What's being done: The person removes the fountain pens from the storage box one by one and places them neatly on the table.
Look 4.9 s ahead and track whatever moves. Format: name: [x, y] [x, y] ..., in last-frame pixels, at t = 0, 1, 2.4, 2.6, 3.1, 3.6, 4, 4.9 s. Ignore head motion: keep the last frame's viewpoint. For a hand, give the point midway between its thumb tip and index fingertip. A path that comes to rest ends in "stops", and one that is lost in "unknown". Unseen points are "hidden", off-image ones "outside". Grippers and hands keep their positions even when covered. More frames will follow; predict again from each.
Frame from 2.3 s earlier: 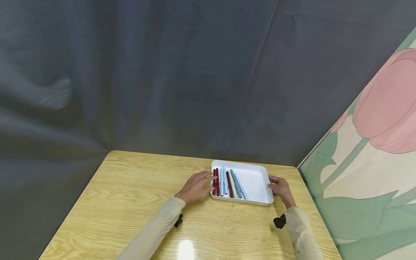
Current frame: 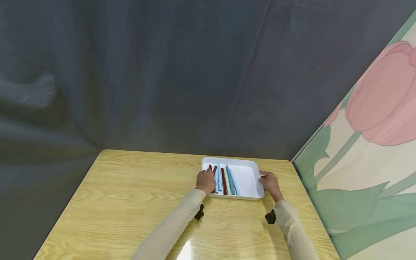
dark red fountain pen: [211, 169] [204, 171] [188, 174] [188, 174] [189, 175] stops
left hand: [216, 177] [209, 164] [194, 170] [194, 171] [194, 172] [195, 174] [194, 175] [190, 165]

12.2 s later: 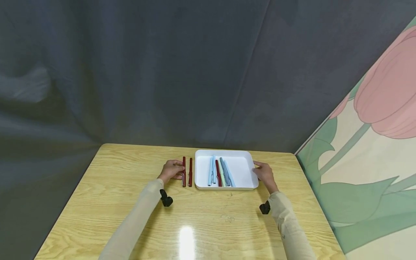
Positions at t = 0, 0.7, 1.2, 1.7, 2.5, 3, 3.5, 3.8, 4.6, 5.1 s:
left hand: [188, 166] [191, 168] [190, 167] [189, 167] [189, 152] [194, 155] [201, 156] [205, 157] [213, 166] [217, 170]

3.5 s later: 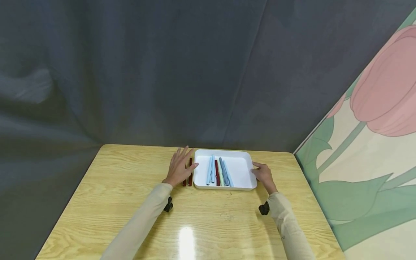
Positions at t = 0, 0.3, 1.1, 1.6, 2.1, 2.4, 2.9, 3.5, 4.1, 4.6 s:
light blue fountain pen: [209, 171] [209, 171] [209, 171] [209, 171] [208, 172] [209, 168] [208, 169] [207, 166] [202, 165] [199, 161]
left hand: [200, 156] [203, 157] [212, 165] [216, 170] [215, 174] [212, 177] [210, 174] [212, 167] [208, 161] [204, 156]

